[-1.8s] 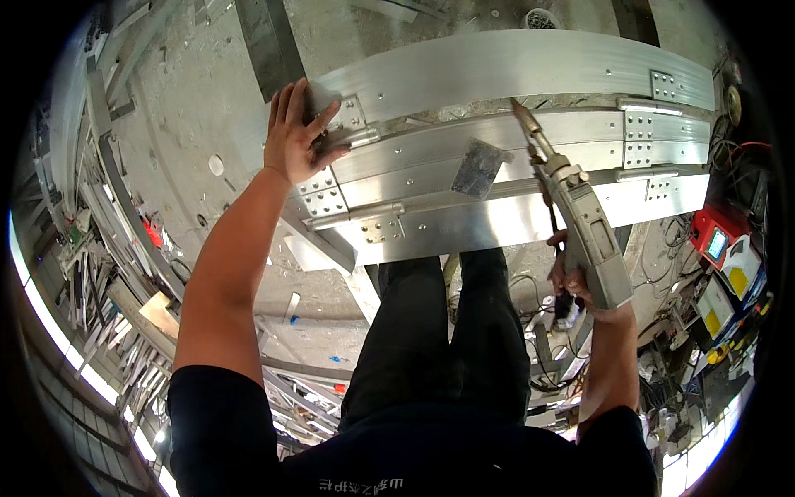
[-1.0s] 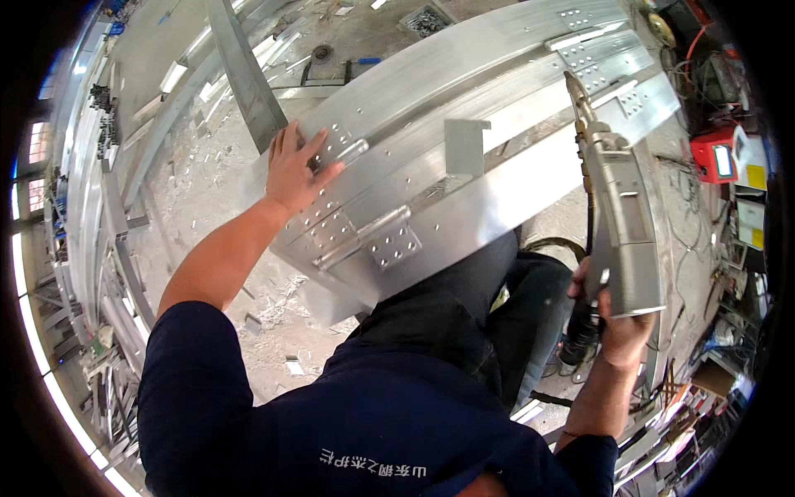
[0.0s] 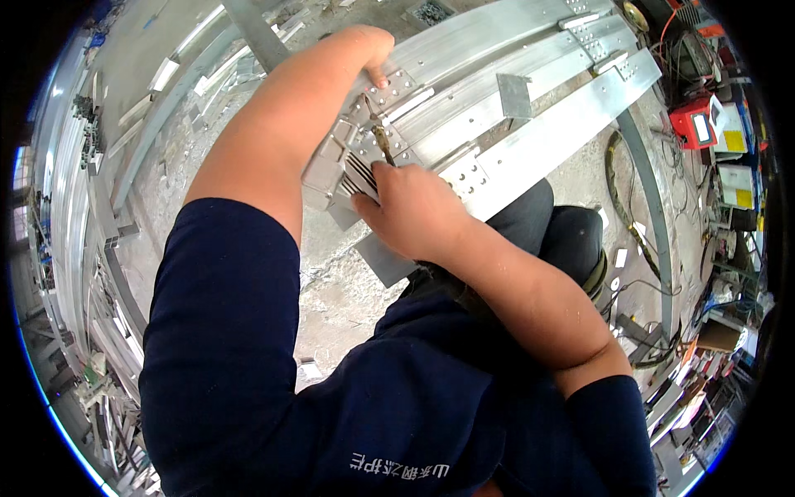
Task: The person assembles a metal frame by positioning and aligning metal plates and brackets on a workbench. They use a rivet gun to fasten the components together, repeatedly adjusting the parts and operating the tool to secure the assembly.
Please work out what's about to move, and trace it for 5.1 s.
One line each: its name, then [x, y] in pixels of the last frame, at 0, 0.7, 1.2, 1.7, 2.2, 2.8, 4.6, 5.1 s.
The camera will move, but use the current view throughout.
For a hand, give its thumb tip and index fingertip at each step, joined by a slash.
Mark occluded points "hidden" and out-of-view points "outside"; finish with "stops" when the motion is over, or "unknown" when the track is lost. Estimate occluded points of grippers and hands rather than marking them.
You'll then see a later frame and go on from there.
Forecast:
handheld welding gun: [340, 159] [334, 160] [328, 160] [326, 172] [334, 177] [330, 164] [372, 187] [699, 191]
left hand: [376, 86]/[372, 64] [380, 81]/[369, 62] [244, 210]/[239, 212] [317, 270]/[313, 277] [331, 258]/[327, 269] [336, 264]/[332, 276] [324, 259]/[320, 267] [268, 134]/[267, 144]
right hand: [361, 201]/[390, 199] [360, 197]/[388, 192] [358, 197]/[386, 192] [364, 205]/[392, 197] [352, 211]/[383, 208] [355, 195]/[380, 191] [416, 222]/[435, 211] [680, 226]/[670, 220]

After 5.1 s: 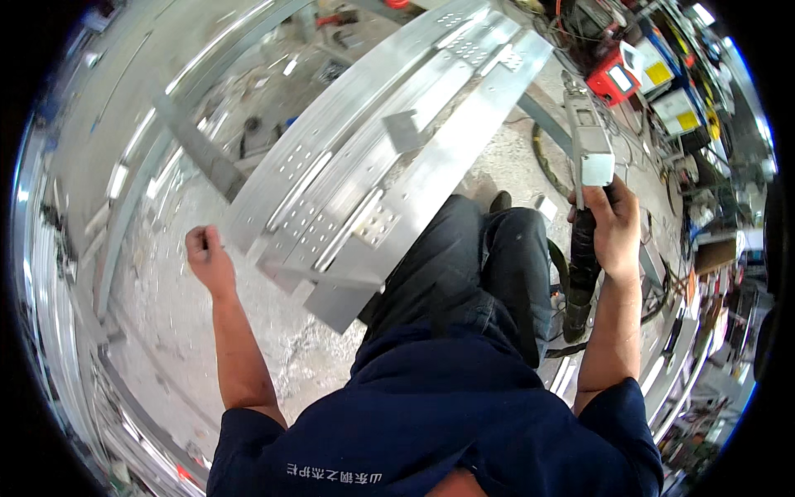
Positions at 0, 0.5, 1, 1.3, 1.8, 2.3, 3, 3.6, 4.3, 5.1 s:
handheld welding gun: [589, 139] [596, 94] [615, 76] [592, 30] [510, 17] [505, 15] [502, 8] [502, 8] [506, 21] outside
left hand: [210, 225]/[212, 233] [410, 57]/[399, 49] [442, 48]/[415, 29] [455, 45]/[422, 23] [436, 36]/[407, 29] [438, 36]/[409, 28] [442, 42]/[419, 26] [461, 45]/[445, 23] stops
right hand: [587, 181]/[577, 181] [600, 125]/[595, 127] [621, 106]/[616, 107] [603, 57]/[598, 56] [516, 35]/[522, 34] [519, 36]/[521, 27] [477, 40]/[474, 43] [476, 44]/[471, 40] [511, 44]/[517, 31] [518, 6]/[516, 17]

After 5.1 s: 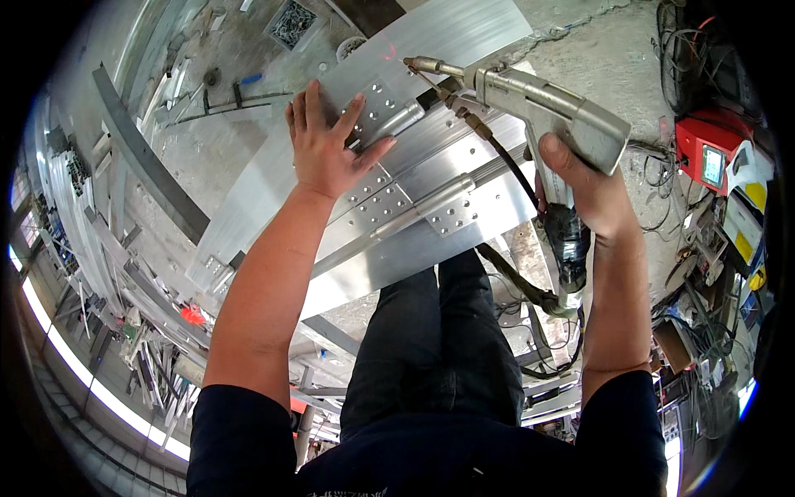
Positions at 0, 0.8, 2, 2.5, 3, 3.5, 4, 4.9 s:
handheld welding gun: [547, 112] [526, 107] [576, 152] [564, 259] [352, 267] [318, 245] [306, 237] [306, 240]
left hand: [386, 139]/[364, 94] [389, 141]/[363, 100] [386, 140]/[365, 93] [390, 136]/[364, 92] [274, 149]/[249, 125] [357, 80]/[336, 57] [382, 73]/outside [210, 133]/[212, 143]
right hand: [538, 145]/[533, 135] [514, 129]/[511, 117] [578, 187]/[554, 157] [509, 310]/[514, 252] [384, 299]/[396, 261] [345, 274]/[365, 239] [331, 265]/[354, 236] [330, 261]/[353, 247]

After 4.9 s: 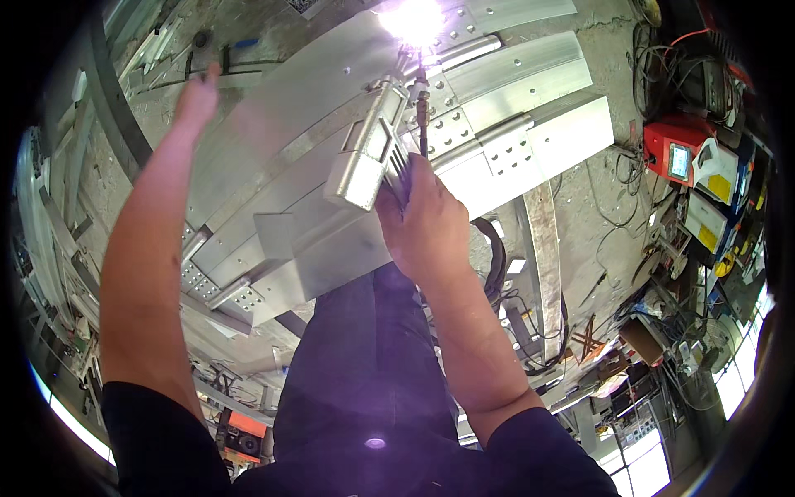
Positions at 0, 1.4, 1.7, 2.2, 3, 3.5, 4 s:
handheld welding gun: [370, 143] [430, 251] [487, 308] [503, 322] [540, 352] [543, 383] [573, 346]
small rectangular metal plate: [275, 235] [275, 235] [275, 235] [275, 235] [275, 235] [258, 238] hidden
left hand: [217, 58]/[208, 81] [245, 73]/[236, 96] [225, 79]/[219, 82] [192, 214]/[174, 199] [251, 280]/[240, 273] [306, 216]/[276, 204] [234, 285]/[230, 294]
right hand: [379, 191]/[411, 174] [433, 313]/[450, 258] [474, 341]/[497, 307] [495, 347]/[512, 322] [513, 370]/[530, 356] [518, 403]/[536, 384] [549, 366]/[565, 346]

